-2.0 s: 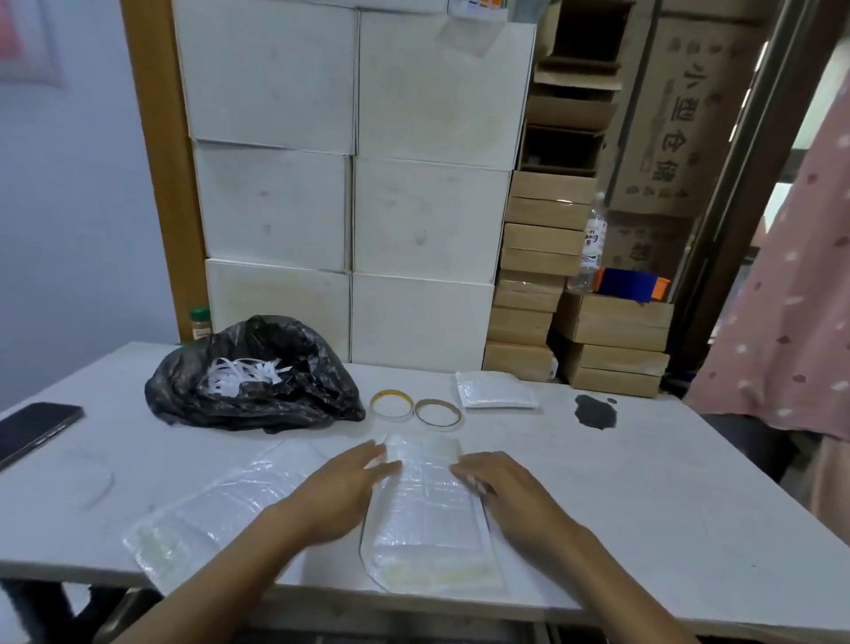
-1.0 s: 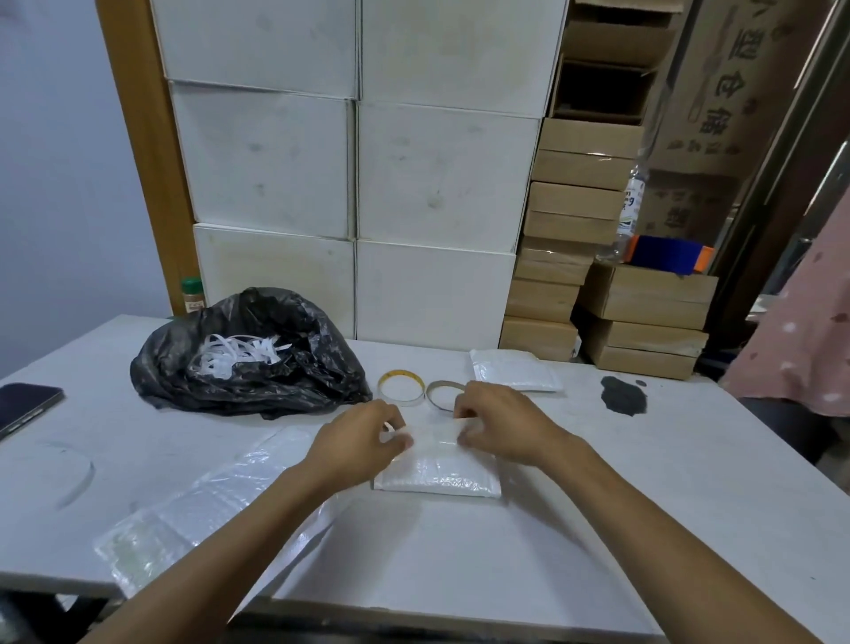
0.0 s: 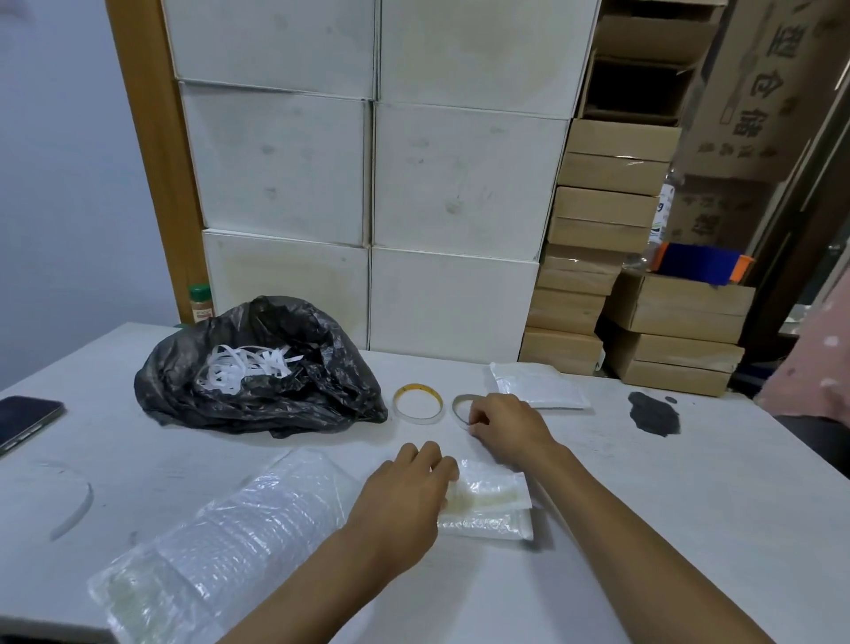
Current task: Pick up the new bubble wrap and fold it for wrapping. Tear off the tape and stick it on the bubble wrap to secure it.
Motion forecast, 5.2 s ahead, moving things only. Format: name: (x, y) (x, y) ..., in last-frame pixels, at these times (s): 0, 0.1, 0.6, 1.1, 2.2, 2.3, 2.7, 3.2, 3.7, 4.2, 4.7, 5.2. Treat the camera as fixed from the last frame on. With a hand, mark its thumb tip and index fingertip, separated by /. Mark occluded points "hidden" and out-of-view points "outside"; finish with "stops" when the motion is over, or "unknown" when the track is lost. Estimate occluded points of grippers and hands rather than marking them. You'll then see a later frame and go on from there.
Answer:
white bubble wrap pouch: (473, 501) (472, 500) (474, 501) (474, 499) (458, 503) (454, 504) (447, 507) (451, 503) (460, 509) (466, 508) (469, 515) (484, 515)
thin tape roll with brown core: (470, 410) (468, 415) (459, 409) (474, 396) (455, 382) stops
thin tape roll with yellow core: (417, 404) (417, 404) (417, 404) (417, 404) (467, 434) (471, 437) (478, 437) (491, 460) (509, 484) (515, 479) (508, 478) hidden
left hand: (437, 482)/(457, 457) (433, 483)/(456, 457) (429, 491)/(454, 461) (429, 491)/(452, 460) (433, 480)/(424, 442) (415, 474)/(433, 452) (436, 457)/(441, 480) (431, 475)/(424, 484) (439, 495)/(414, 488) (444, 489)/(446, 487) (450, 501)/(444, 507) (441, 492)/(492, 476)
right hand: (474, 425)/(474, 429) (478, 427)/(479, 435) (479, 423)/(479, 432) (489, 391)/(491, 418) (466, 459)/(470, 461) (469, 471)/(471, 473) (481, 468)/(472, 470) (512, 482)/(504, 504) (533, 505)/(535, 532) (539, 513)/(544, 524) (521, 452)/(474, 431) (544, 497)/(533, 489)

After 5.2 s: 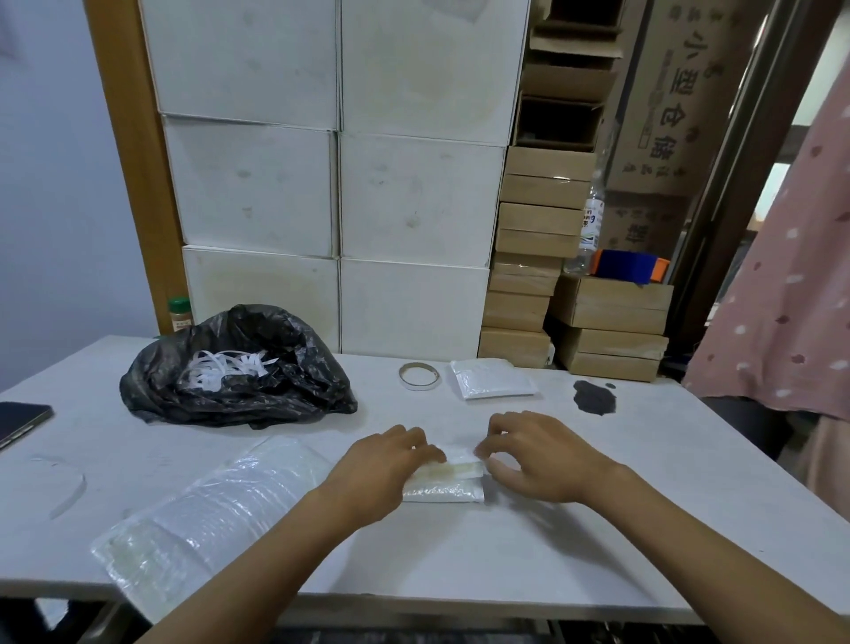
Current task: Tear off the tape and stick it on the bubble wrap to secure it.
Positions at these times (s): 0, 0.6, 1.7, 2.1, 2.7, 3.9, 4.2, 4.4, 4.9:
white bubble wrap pouch: (438, 478) (442, 483) (444, 479) (439, 478) (414, 475) (419, 478) (430, 471) (431, 471) (420, 471)
thin tape roll with yellow core: hidden hidden (465, 402) (447, 414) stops
white tape backing strip: hidden hidden hidden hidden hidden (435, 448) (505, 374) (481, 350) (367, 355)
left hand: (401, 462)/(444, 446) (406, 469)/(463, 448) (411, 474)/(462, 455) (406, 468)/(451, 439) (373, 463)/(396, 445) (391, 468)/(392, 472) (380, 473)/(390, 480) (384, 472)/(388, 478) (371, 447)/(383, 448)
right hand: (486, 457)/(479, 455) (479, 447)/(480, 452) (451, 417)/(433, 371) (442, 412)/(430, 406) (452, 471)/(449, 474) (446, 427)/(446, 438) (513, 368)/(529, 378) (510, 335)/(505, 341) (378, 342)/(382, 346)

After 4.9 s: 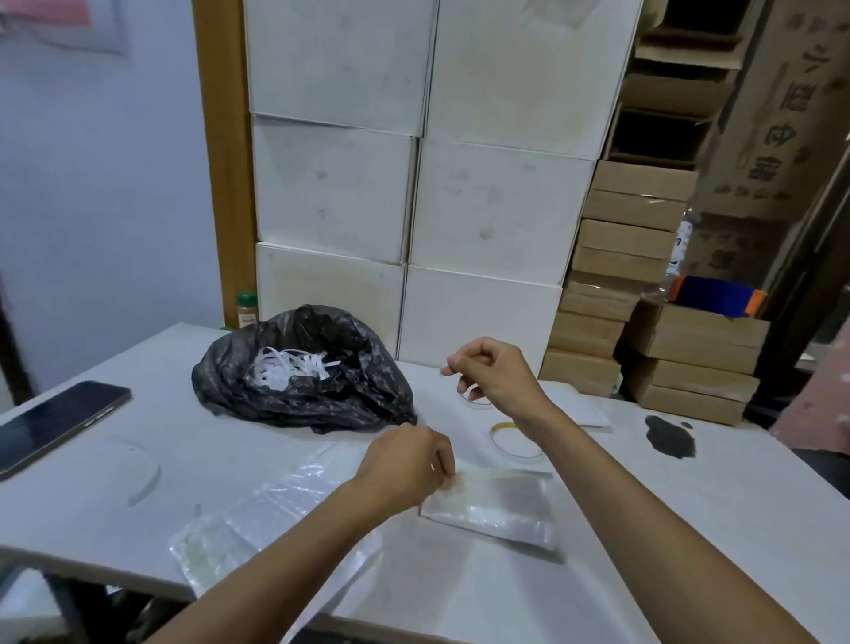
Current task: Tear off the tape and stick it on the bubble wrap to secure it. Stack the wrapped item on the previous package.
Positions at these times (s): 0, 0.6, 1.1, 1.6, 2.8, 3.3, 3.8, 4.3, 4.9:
white bubble wrap pouch: (489, 502) (444, 491) (467, 487) (476, 491) (498, 508) (567, 376) (552, 384) stops
white bubble wrap pouch: (272, 524) (272, 524) (272, 524) (272, 524) (272, 524) (272, 524) (272, 524) (318, 550) (472, 570)
white tape backing strip: (437, 370) (328, 362) (336, 353) stops
left hand: (437, 469)/(450, 471) (399, 424)/(409, 420) (393, 428)/(417, 420) (458, 439)/(466, 433) (451, 474)/(443, 445) (525, 377)/(534, 354) (512, 372)/(517, 355) (343, 459)/(334, 453) (406, 495)/(420, 474)
right hand: (453, 360)/(457, 364) (338, 353)/(340, 351) (365, 347)/(361, 354) (511, 466)/(501, 461) (531, 494)/(539, 479) (595, 368)/(593, 353) (593, 369)/(586, 363) (402, 486)/(400, 466) (508, 510)/(482, 490)

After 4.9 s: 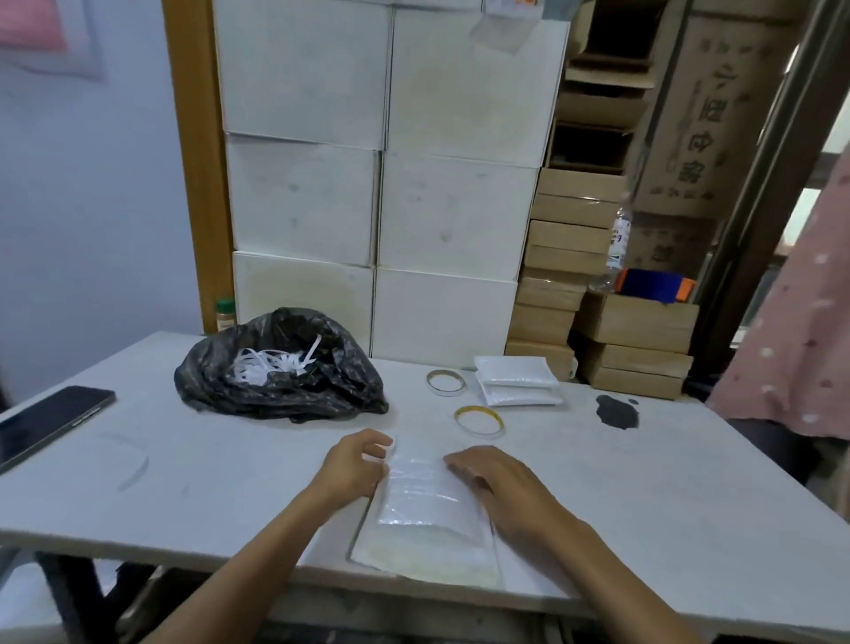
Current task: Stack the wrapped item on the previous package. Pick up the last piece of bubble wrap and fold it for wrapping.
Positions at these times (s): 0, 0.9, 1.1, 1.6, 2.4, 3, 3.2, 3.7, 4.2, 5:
white bubble wrap pouch: (428, 511) (456, 457) (455, 454) (451, 459) (453, 474) (433, 442) (429, 439) (440, 490) (458, 488) (458, 488)
thin tape roll with brown core: (446, 382) (446, 382) (446, 382) (446, 382) (446, 382) (443, 380) (441, 386) (441, 436) (453, 437) (440, 440)
left hand: (379, 469)/(391, 450) (421, 464)/(400, 481) (427, 459)/(408, 479) (413, 451)/(416, 439) (415, 518)/(435, 470) (415, 537)/(432, 492) (411, 515)/(431, 476) (415, 486)/(431, 485) (454, 462)/(463, 447) (450, 444)/(458, 434)
right hand: (468, 475)/(446, 459) (479, 480)/(480, 491) (479, 479)/(477, 480) (467, 461)/(481, 451) (487, 500)/(469, 466) (454, 389)/(443, 378) (452, 391)/(449, 400) (457, 439)/(453, 440) (471, 438)/(463, 441) (449, 454)/(439, 451)

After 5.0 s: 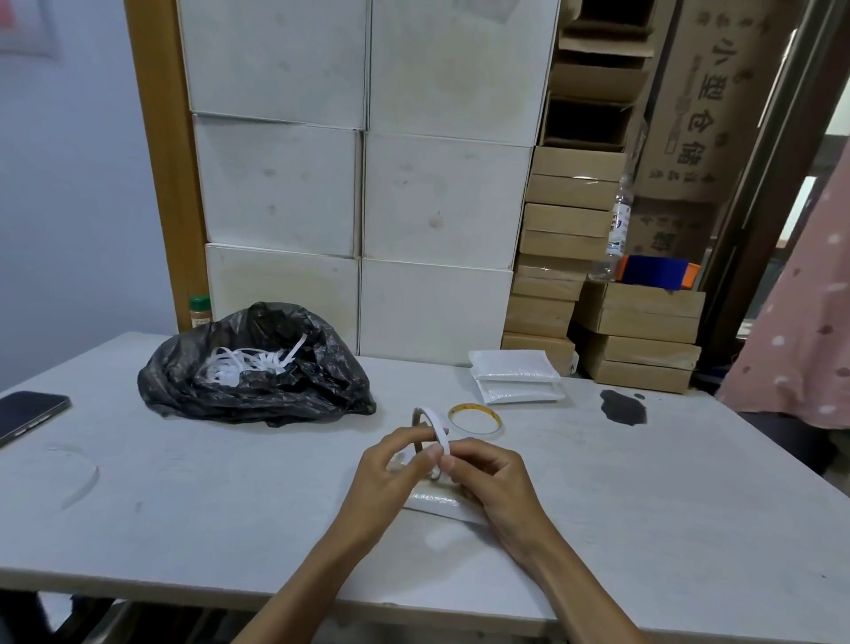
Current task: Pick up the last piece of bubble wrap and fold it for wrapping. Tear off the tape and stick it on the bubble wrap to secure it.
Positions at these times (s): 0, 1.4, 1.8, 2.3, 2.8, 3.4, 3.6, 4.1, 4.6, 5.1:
white bubble wrap pouch: (441, 501) (441, 501) (441, 501) (441, 501) (441, 501) (441, 501) (441, 501) (471, 500) (485, 505) (492, 497)
thin tape roll with brown core: (430, 441) (424, 446) (421, 458) (442, 438) (450, 448) (470, 440) (476, 442) (484, 442) (491, 436) (516, 415)
left hand: (441, 446)/(450, 434) (402, 421)/(427, 427) (396, 421)/(420, 428) (409, 436)/(419, 402) (410, 442)/(419, 426) (400, 433)/(393, 415) (430, 461)/(414, 423) (446, 481)/(441, 470) (457, 478)/(447, 490) (457, 487)/(452, 495)
right hand: (441, 457)/(430, 454) (455, 453)/(467, 440) (455, 444)/(451, 412) (476, 439)/(461, 414) (478, 437)/(462, 416) (495, 439)/(479, 417) (496, 442)/(486, 418) (486, 445)/(496, 432) (499, 447)/(510, 437) (553, 422)/(559, 410)

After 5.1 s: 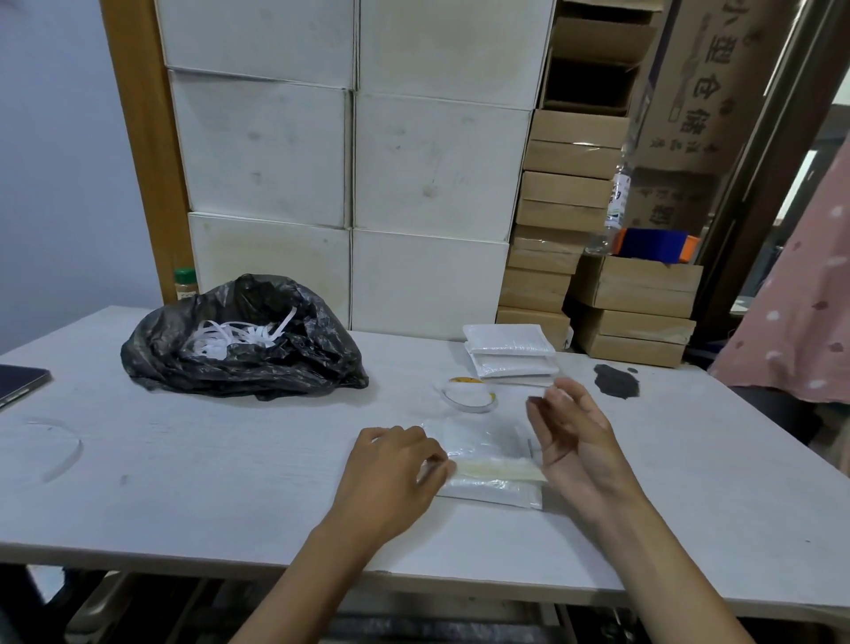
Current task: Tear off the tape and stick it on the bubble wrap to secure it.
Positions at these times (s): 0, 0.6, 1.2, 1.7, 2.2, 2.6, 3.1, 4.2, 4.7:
white bubble wrap pouch: (486, 466) (473, 458) (472, 456) (473, 453) (482, 456) (492, 460) (488, 457) (485, 457) (474, 447)
thin tape roll with brown core: (511, 385) (497, 416) (505, 422) (539, 425) (523, 436) hidden hidden hidden (499, 404)
left hand: (451, 458)/(445, 467) (436, 446)/(432, 435) (409, 489)/(436, 468) (438, 470)/(433, 469) (464, 449)/(450, 448) (472, 432)/(485, 421) (462, 442)/(486, 429) (466, 446)/(481, 414) (470, 440)/(480, 426)
right hand: (548, 393)/(554, 381) (511, 397)/(516, 391) (509, 402)/(519, 396) (525, 430)/(544, 428) (507, 435)/(502, 414) (501, 442)/(499, 450) (495, 444)/(501, 446) (506, 431)/(501, 433) (504, 378)/(496, 345)

